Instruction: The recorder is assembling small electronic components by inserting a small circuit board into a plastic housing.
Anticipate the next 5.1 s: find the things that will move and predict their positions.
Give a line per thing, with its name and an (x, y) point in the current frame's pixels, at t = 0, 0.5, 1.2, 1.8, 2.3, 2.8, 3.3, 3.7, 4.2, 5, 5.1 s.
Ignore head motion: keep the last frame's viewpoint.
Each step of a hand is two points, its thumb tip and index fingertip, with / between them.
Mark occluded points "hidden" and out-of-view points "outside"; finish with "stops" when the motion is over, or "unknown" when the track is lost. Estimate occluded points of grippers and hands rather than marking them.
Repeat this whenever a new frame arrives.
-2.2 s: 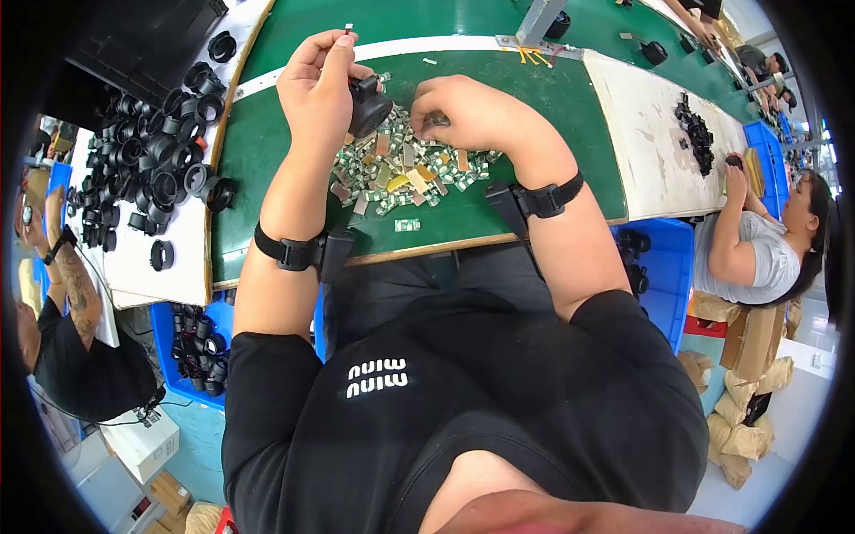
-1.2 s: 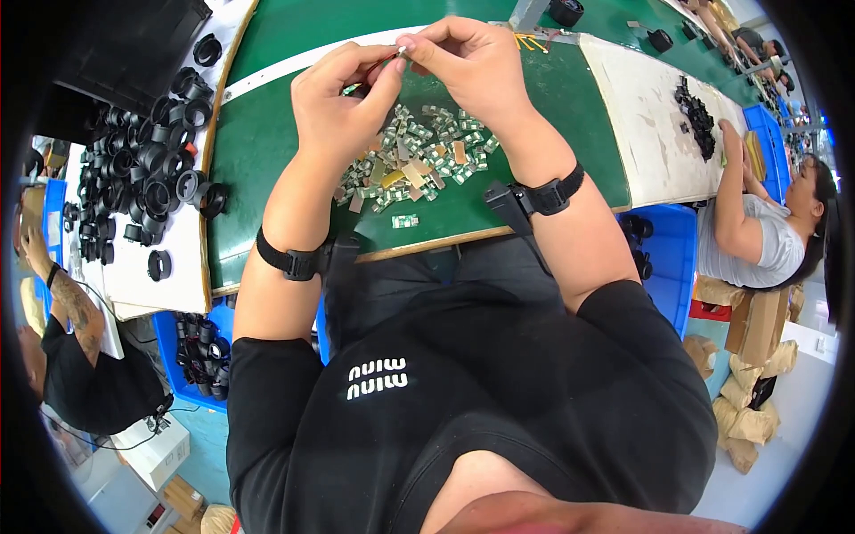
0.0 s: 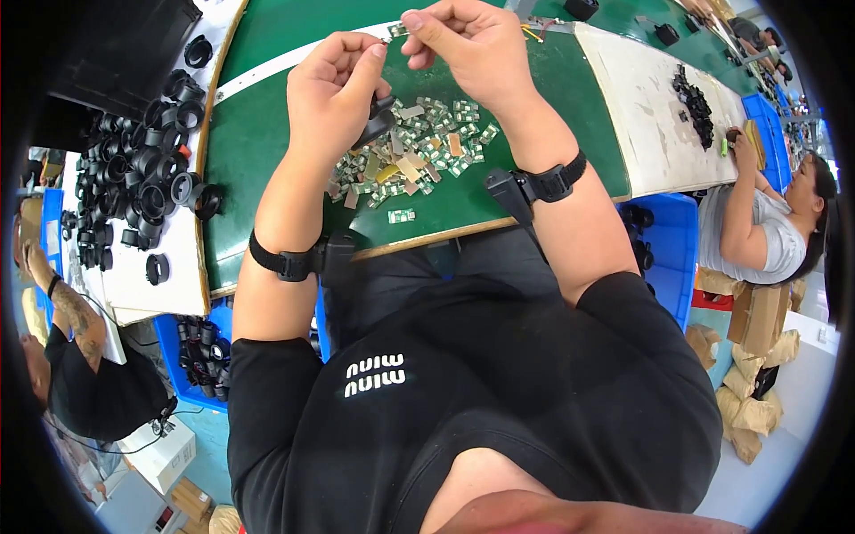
black plastic housing assembly with wire: (377, 120) (373, 122) (383, 113) (384, 113) outside outside stops
small green circuit board: (397, 29) (387, 45) (385, 52) (382, 46) (370, 9) outside stops
black cylindrical module with wire: hidden hidden hidden hidden hidden hidden hidden (305, 300) (290, 341) (359, 12) (371, 21)
black plastic housing with grille: hidden hidden hidden hidden hidden hidden hidden (646, 230) outside (417, 16) (408, 20)
left hand: (378, 50)/(380, 49) (380, 55)/(381, 55) (382, 58)/(379, 63) (379, 51)/(381, 58) (273, 29)/(279, 23) (304, 341)/(310, 340) (328, 287)/(313, 302) (321, 302)/(305, 304) (300, 347)/(298, 329) (342, 13)/outside (358, 23)/outside
right hand: (409, 18)/(407, 27) (396, 38)/(399, 47) (396, 46)/(388, 56) (393, 44)/(390, 51) outside (659, 117)/(686, 109) (604, 215)/(598, 217) (650, 203)/(648, 217) outside (397, 39)/outside (393, 42)/outside

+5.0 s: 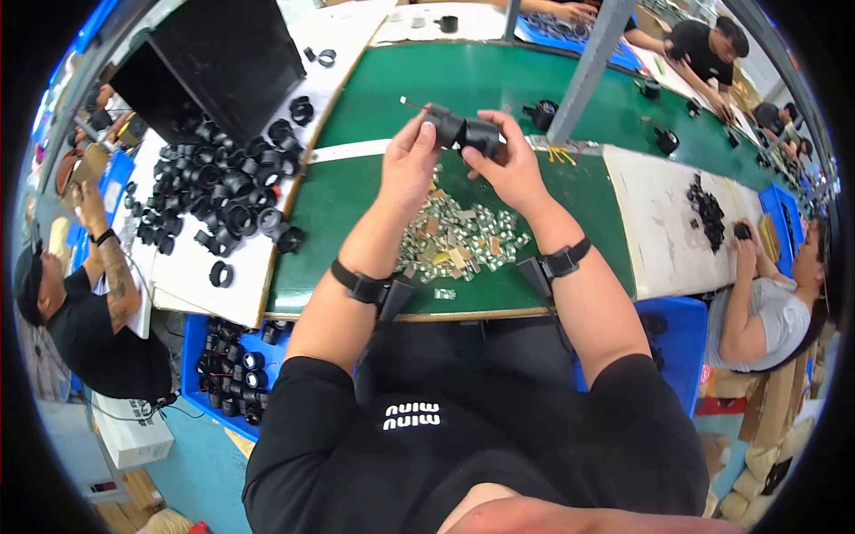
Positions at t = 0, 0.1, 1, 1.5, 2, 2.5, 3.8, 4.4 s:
black cylindrical module with wire: (440, 125) (448, 135) (450, 148) (420, 163) (449, 191) hidden (474, 100) (533, 118)
black plastic housing with grille: (481, 138) (474, 141) (467, 152) (431, 182) (454, 197) hidden (482, 102) (535, 120)
small green circuit board: hidden hidden hidden (459, 210) (471, 147) (465, 156) (440, 110) (470, 118)
left hand: (428, 125)/(438, 107) (439, 136)/(441, 115) (435, 132)/(444, 113) (404, 122)/(411, 121) (460, 154)/(459, 156) (458, 166)/(456, 161) (399, 135)/(411, 128) (278, 354)/(275, 359)
right hand: (465, 154)/(479, 118) (461, 157)/(473, 120) (452, 169)/(460, 144) (466, 211)/(463, 204) (477, 148)/(474, 148) (471, 158)/(476, 167) (455, 111)/(470, 85) (700, 321)/(714, 322)

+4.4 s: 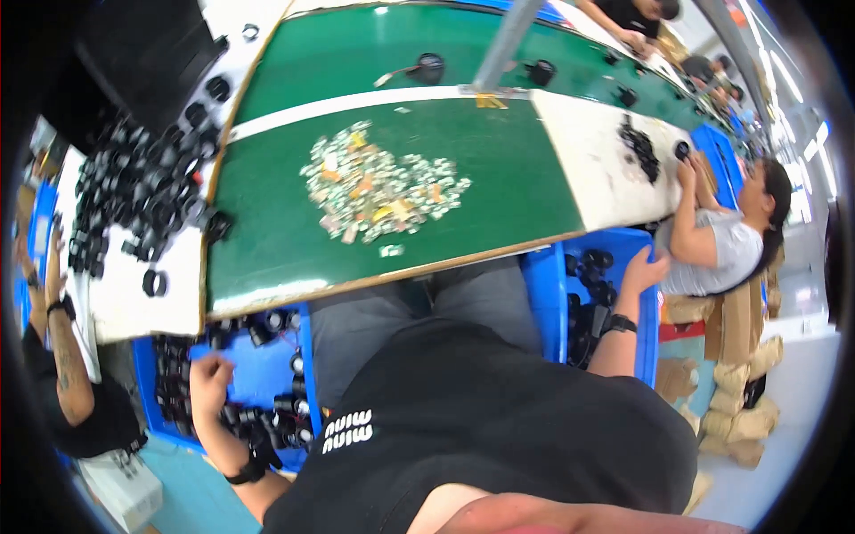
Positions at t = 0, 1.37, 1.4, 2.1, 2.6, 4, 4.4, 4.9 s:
black cylindrical module with wire: hidden hidden hidden (337, 202) (355, 97) (326, 127) (344, 130) (376, 152)
black plastic housing with grille: hidden hidden hidden (450, 47) (388, 92) (347, 133) (360, 144) (373, 169)
left hand: (230, 367)/(228, 373) (319, 279)/(309, 254) (316, 282)/(308, 257) (300, 242)/(344, 170) (326, 85)/(354, 83) (311, 89)/(323, 82) (329, 89)/(334, 83) (375, 111)/(380, 111)
right hand: (642, 246)/(657, 245) (563, 302)/(568, 296) (566, 292)/(574, 287) (439, 67)/(455, 18) (385, 112)/(393, 72) (380, 139)/(383, 128) (394, 145)/(387, 133) (402, 90)/(396, 88)

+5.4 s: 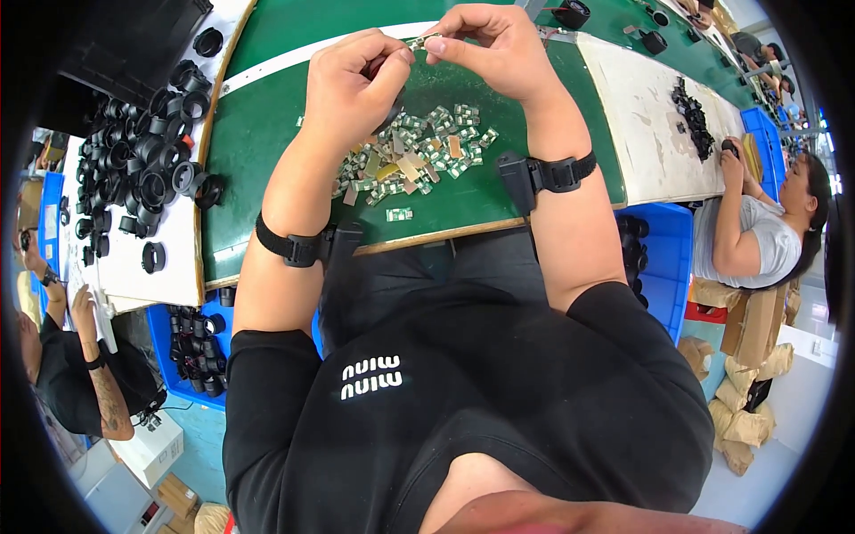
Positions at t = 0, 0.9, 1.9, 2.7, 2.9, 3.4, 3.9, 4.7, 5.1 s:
black cylindrical module with wire: (377, 69) (387, 104) (404, 94) (368, 85) (356, 96) (310, 5) outside stops
black plastic housing with grille: (391, 107) (383, 125) (398, 112) (373, 105) (354, 120) (323, 0) outside stops
small green circuit board: (419, 43) (406, 45) (442, 39) (387, 31) (346, 21) (227, 18) outside stops
left hand: (396, 51)/(401, 57) (404, 51)/(412, 61) (403, 55)/(402, 57) (395, 43)/(395, 41) (398, 33)/(407, 37) (300, 17)/(302, 9) (317, 23)/(335, 22) (249, 328)/(236, 333) (268, 297)/(256, 307)
right hand: (428, 43)/(430, 43) (423, 52)/(433, 54) (424, 50)/(437, 58) (414, 44)/(418, 45) (426, 29)/(410, 33) (369, 22)/outside (456, 6)/outside (598, 267)/(604, 258) (663, 213)/(670, 207)

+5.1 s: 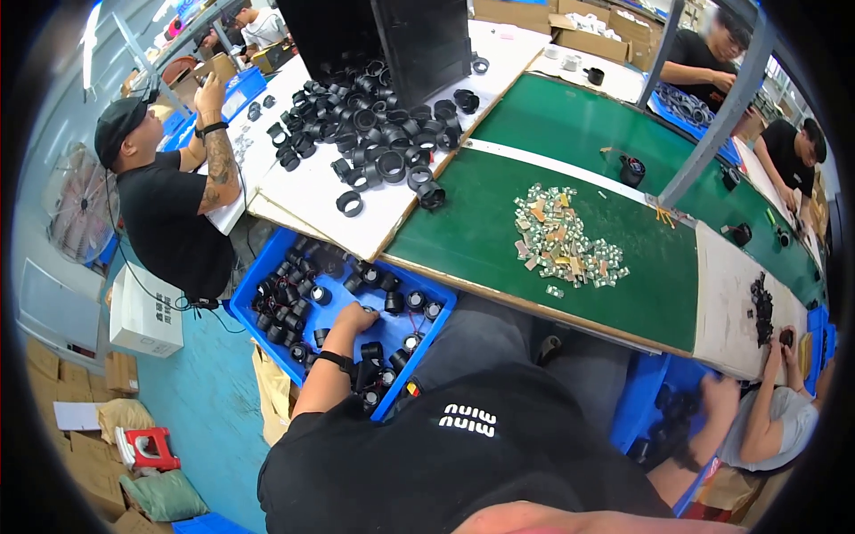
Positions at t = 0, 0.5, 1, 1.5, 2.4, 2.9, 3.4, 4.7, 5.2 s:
black cylindrical module with wire: (366, 315) (442, 220) (574, 166) (586, 159) (552, 159) (569, 176) (588, 205) (594, 163) (632, 172)
black plastic housing with grille: hidden (648, 156) (603, 174) (604, 167) (569, 175) (579, 192) (586, 215) (595, 171) (630, 176)
small green circuit board: hidden hidden hidden hidden hidden (608, 186) (619, 181) (575, 125) (598, 156)
left hand: (381, 311)/(361, 311) (423, 224)/(462, 157) (571, 152)/(570, 147) (574, 157)/(580, 140) (533, 129)/(545, 126) (567, 144)/(569, 145) (592, 178)/(591, 179) (554, 138)/(548, 135) (487, 318)/(488, 320)
right hand: (714, 377)/(721, 376) (640, 173)/(648, 136) (593, 192)/(605, 159) (588, 187)/(603, 154) (583, 195)/(582, 194) (597, 183)/(599, 191) (608, 174)/(607, 181) (602, 149)/(585, 149) (693, 237)/(711, 211)

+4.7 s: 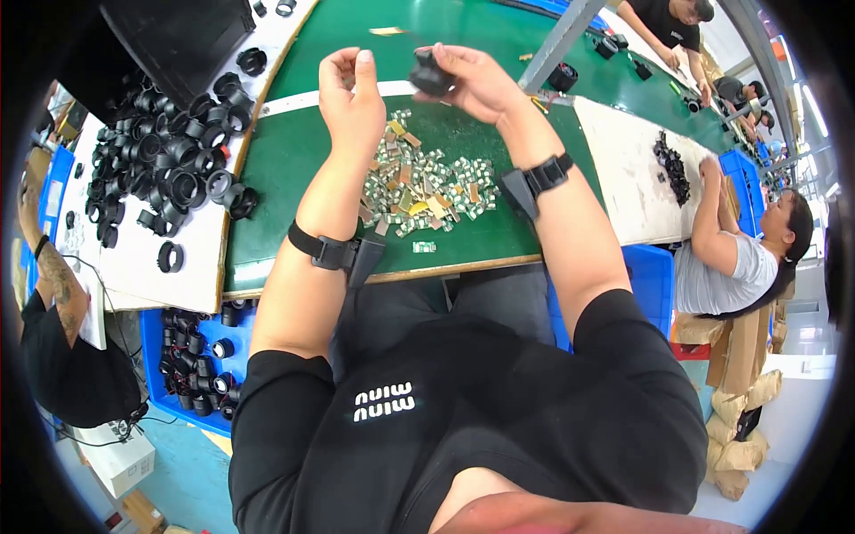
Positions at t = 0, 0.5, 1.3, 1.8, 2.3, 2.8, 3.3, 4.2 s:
black cylindrical module with wire: (429, 69) (486, 66) stops
black plastic housing with grille: (433, 79) (485, 72) stops
small green circuit board: (386, 31) (432, 60) stops
black cylindrical module with wire: hidden hidden (270, 347) (350, 90) (430, 75) (432, 69) (450, 81) (405, 93)
black plastic housing with grille: hidden hidden hidden (688, 224) (477, 73) (466, 76) (496, 81) (428, 95)
left hand: (367, 55)/(359, 54) (359, 322)/(361, 321) (282, 369)/(282, 342) (368, 106)/(358, 61) (448, 91)/(421, 47) (445, 75)/(423, 43) (440, 72)/(444, 53) (373, 65)/(408, 46)
right hand: (438, 47)/(416, 53) (586, 123)/(604, 90) (583, 299)/(583, 301) (682, 233)/(693, 220) (467, 80)/(467, 66) (473, 91)/(475, 73) (484, 96)/(485, 73) (423, 113)/(431, 86)

